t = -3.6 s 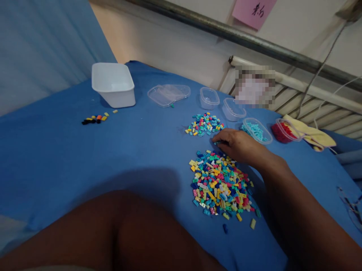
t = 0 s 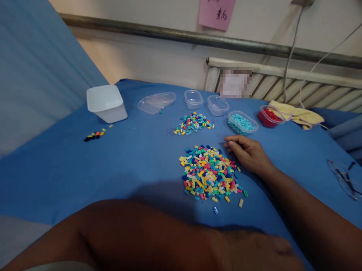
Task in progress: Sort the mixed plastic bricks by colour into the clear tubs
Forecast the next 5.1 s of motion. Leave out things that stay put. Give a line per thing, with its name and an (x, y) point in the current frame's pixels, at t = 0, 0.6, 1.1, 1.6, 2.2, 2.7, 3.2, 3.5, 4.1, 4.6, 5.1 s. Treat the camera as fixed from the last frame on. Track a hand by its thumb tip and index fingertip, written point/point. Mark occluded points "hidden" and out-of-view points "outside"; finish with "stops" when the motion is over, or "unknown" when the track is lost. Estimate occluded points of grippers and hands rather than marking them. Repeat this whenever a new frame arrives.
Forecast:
small batch of mixed plastic bricks: (193, 124) (193, 124) (197, 123) (201, 126) (195, 125) (196, 121) (199, 126) (202, 125) (202, 124) (206, 125) (200, 125)
left hand: outside (248, 191)/(241, 189) (197, 127)/(192, 115) (200, 126)/(200, 119) (170, 117)/(174, 117) (216, 134)/(214, 121) (196, 125)/(193, 115) (210, 132)/(204, 119) (209, 139)/(208, 125) (212, 130)/(211, 117) (196, 140)/(194, 148)

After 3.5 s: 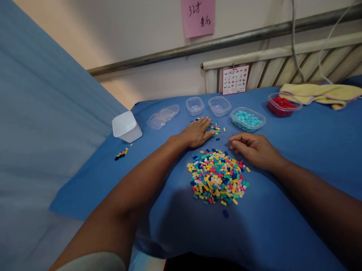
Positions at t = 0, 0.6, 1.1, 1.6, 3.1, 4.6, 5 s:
left hand: (215, 134)/(209, 121) (214, 141)/(213, 127) (215, 133)/(213, 119) (198, 146)/(198, 153) (185, 146)/(192, 140) (189, 161)/(197, 160) (196, 148)/(201, 139)

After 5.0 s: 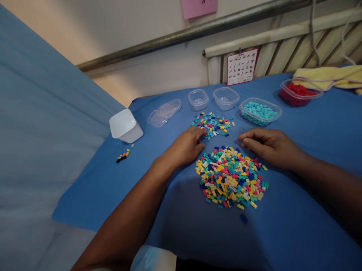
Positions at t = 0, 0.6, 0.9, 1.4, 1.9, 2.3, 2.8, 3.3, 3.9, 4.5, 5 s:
small batch of mixed plastic bricks: (211, 125) (215, 124) (214, 124) (215, 121) (214, 119) (213, 118) (213, 118) (214, 118) (219, 119) (214, 123) (213, 124)
left hand: (203, 145)/(208, 135) (203, 131)/(207, 133) (201, 133)/(203, 135) (214, 133)/(217, 133) (217, 134)/(225, 129) (220, 135)/(228, 128) (222, 136)/(236, 132) (219, 135)/(230, 132) (213, 131)/(224, 125) (194, 125)/(201, 124) (195, 125)/(202, 123)
right hand: (242, 142)/(238, 141) (242, 140)/(238, 141) (241, 141)/(238, 141) (241, 141)/(237, 142) (241, 140)/(236, 141) (242, 141)/(236, 141) (242, 140)/(235, 136) (245, 144)/(231, 127) (242, 149)/(225, 129) (246, 135)/(232, 132) (241, 144)/(226, 138)

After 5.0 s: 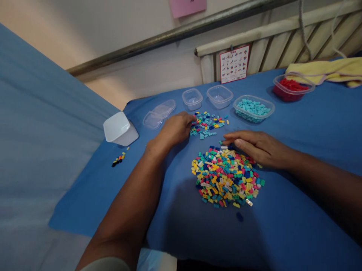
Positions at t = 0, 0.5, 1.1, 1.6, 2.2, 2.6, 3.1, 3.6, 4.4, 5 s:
left hand: (190, 126)/(197, 123) (185, 130)/(199, 128) (186, 132)/(198, 132) (188, 138)/(190, 133) (180, 140)/(184, 139) (191, 131)/(199, 130) (189, 134)/(200, 136) (193, 132)/(198, 132) (193, 129)/(198, 128) (196, 134)/(202, 134)
right hand: (235, 143)/(221, 137) (234, 143)/(221, 143) (231, 147)/(222, 144) (230, 149)/(223, 145) stops

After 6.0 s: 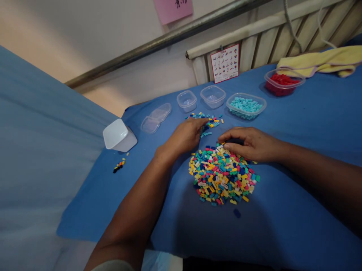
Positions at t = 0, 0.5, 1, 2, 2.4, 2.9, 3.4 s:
left hand: (201, 128)/(209, 122) (206, 128)/(215, 117) (203, 130)/(215, 118) (199, 134)/(212, 131) (179, 137)/(184, 132) (190, 136)/(197, 131) (195, 140)/(203, 135)
right hand: (225, 147)/(218, 145) (224, 147)/(217, 144) (230, 137)/(218, 126) (232, 139)/(219, 131) (230, 132)/(225, 128) (228, 133)/(223, 131) (227, 135)/(222, 132)

